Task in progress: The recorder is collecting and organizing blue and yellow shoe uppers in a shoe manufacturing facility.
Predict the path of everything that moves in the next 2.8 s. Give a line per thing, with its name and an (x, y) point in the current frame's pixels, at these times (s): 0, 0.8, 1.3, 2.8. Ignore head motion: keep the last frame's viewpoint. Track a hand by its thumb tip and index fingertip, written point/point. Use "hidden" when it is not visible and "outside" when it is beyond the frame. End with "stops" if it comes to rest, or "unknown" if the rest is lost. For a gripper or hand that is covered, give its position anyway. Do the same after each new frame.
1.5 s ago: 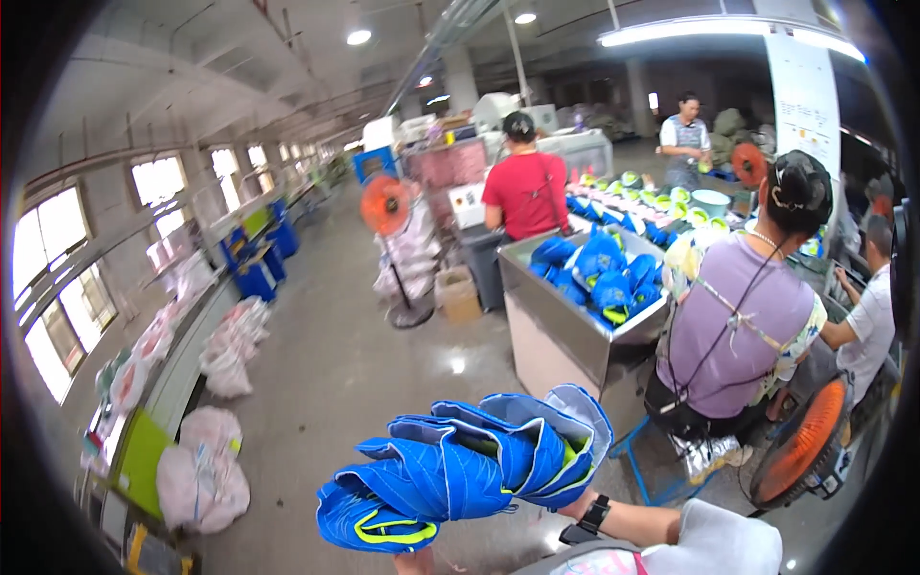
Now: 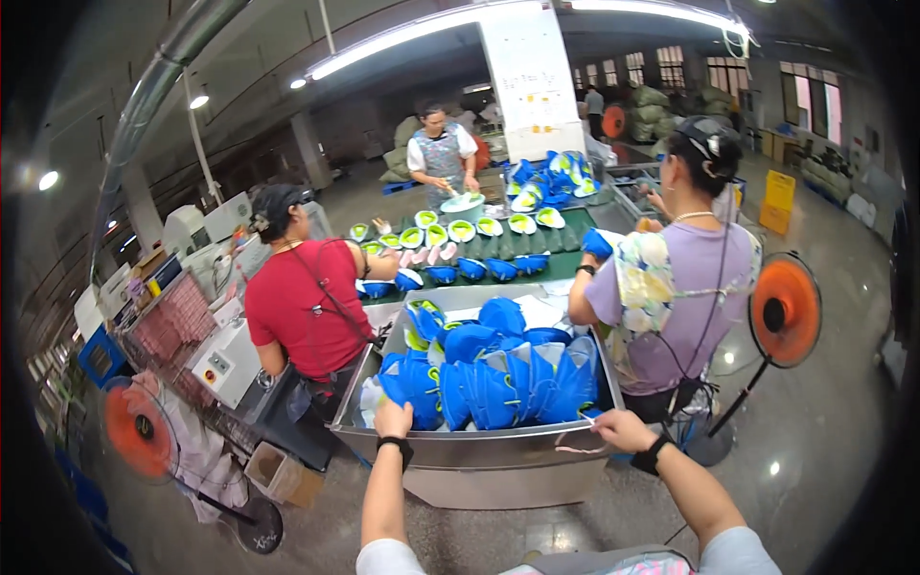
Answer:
thin pale pink tie strap: (572, 440) hidden hidden (816, 257)
left hand: (412, 412)/(393, 407) (742, 542)/(752, 529) (811, 456)/(808, 455) (817, 253)/(814, 249)
right hand: (599, 433)/(594, 432) (747, 556)/(746, 555) (837, 444)/(834, 449) (820, 264)/(819, 268)

